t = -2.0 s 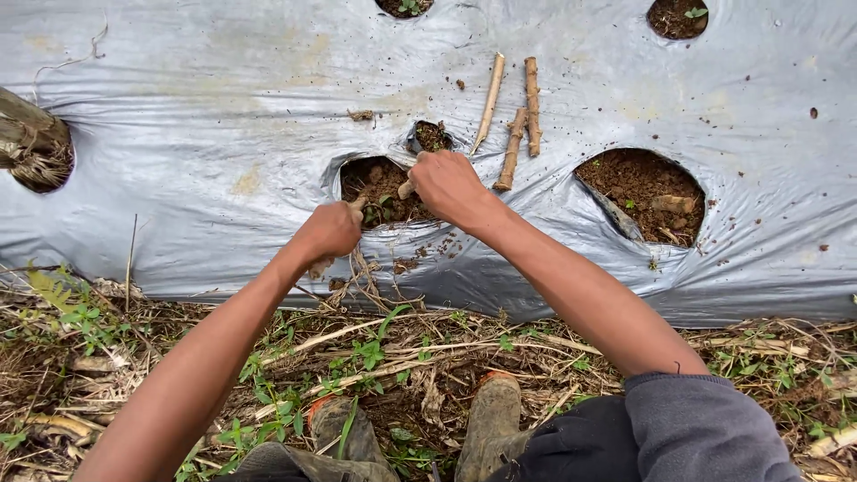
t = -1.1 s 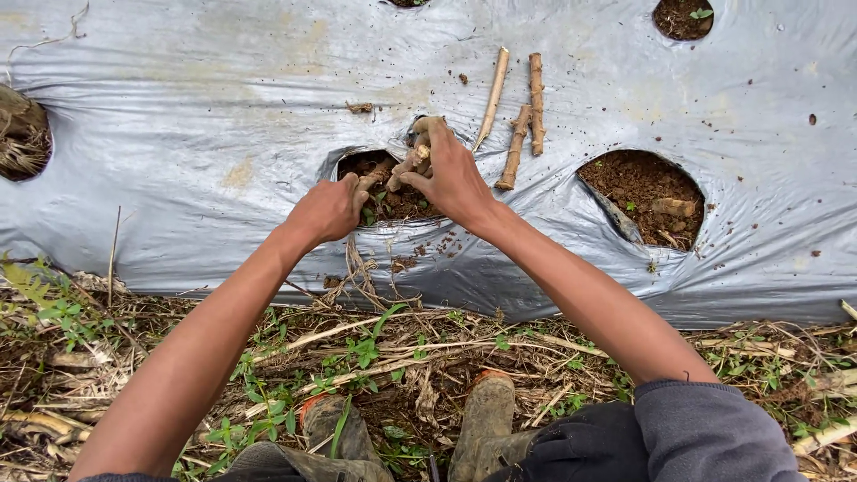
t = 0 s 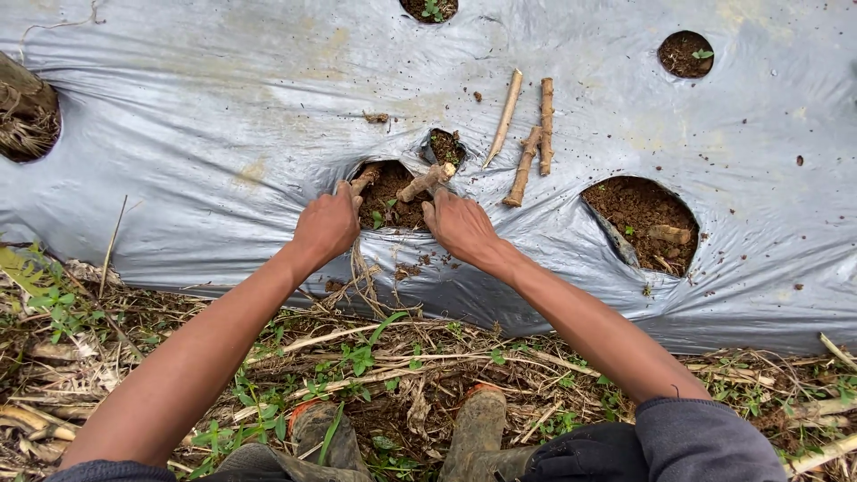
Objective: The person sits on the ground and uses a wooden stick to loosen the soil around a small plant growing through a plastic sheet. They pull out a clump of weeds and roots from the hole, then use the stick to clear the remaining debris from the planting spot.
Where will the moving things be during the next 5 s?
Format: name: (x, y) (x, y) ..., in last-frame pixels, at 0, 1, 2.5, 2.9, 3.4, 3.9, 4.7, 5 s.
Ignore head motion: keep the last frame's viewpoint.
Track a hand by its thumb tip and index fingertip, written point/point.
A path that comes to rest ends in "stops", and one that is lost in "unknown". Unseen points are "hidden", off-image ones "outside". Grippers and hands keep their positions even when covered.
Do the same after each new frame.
wooden digging stick: (336, 212) (336, 212) (360, 226) (355, 221) (345, 226) (355, 243) (351, 244) (346, 218)
left hand: (363, 203)/(349, 205) (362, 202)/(349, 200) (379, 219)/(368, 215) (371, 215)/(360, 215) (354, 211)/(342, 216) (350, 230)/(354, 234) (367, 236)/(354, 233) (354, 211)/(347, 214)
right hand: (425, 208)/(439, 218) (425, 218)/(433, 194) (403, 222)/(420, 199) (403, 223)/(419, 198) (401, 221)/(414, 198) (401, 222)/(414, 199) (408, 224)/(418, 204) (408, 228)/(418, 207)

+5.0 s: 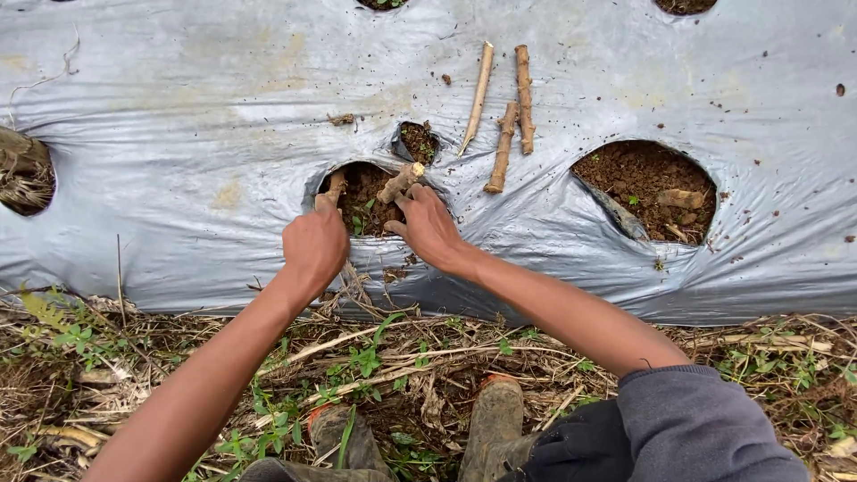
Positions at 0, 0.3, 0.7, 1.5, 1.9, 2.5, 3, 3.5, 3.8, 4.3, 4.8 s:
wooden digging stick: (323, 226) (316, 206) (303, 197) (350, 187) (329, 181) (308, 190) (301, 215) (307, 212) (294, 205) (332, 202) (321, 210)
left hand: (329, 219)/(325, 221) (344, 185)/(335, 189) (331, 192)/(321, 194) (380, 168)/(365, 160) (369, 163)/(351, 173) (338, 169)/(324, 190) (334, 196)/(322, 215) (329, 206)/(314, 222) (315, 205)/(296, 217) (365, 189)/(352, 191) (354, 195)/(332, 217)
right hand: (388, 228)/(397, 204) (388, 229)/(396, 200) (418, 204)/(420, 191) (431, 173)/(423, 168) (421, 170)/(420, 165) (418, 202)/(421, 196) (421, 206)/(396, 171) (414, 209)/(413, 215) (412, 208)/(415, 215) (411, 214)/(413, 206) (412, 217)/(413, 207)

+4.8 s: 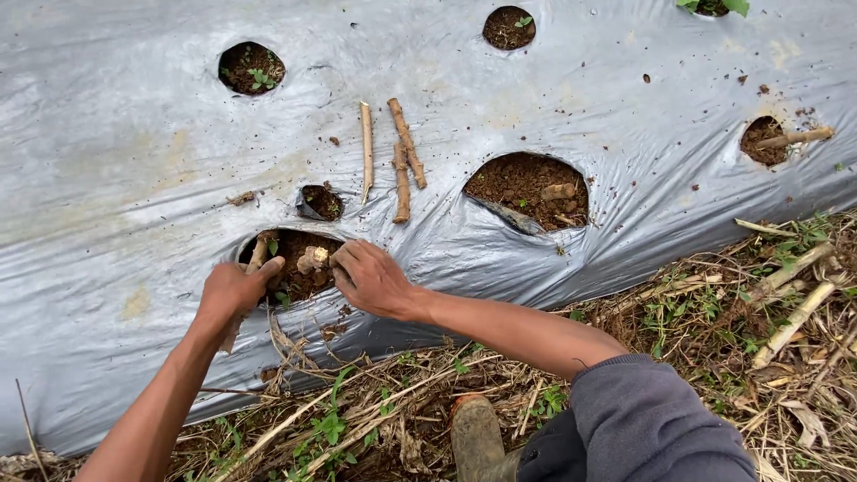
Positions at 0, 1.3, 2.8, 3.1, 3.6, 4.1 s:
wooden digging stick: (245, 291) (268, 299) (283, 316) (265, 306) (251, 303) (247, 300)
bunch of three stem cuttings: (395, 157) (395, 157) (395, 157) (395, 157) (395, 157) (375, 161)
left hand: (275, 266)/(258, 294) (281, 282)/(289, 297) (291, 314)/(273, 309) (269, 297)/(268, 302) (263, 300)/(263, 309) (260, 296)/(260, 303)
right hand: (336, 271)/(335, 262) (344, 242)/(349, 274) (311, 278)/(314, 260) (318, 273)/(318, 257) (349, 198)/(348, 198) (350, 176)/(387, 135)

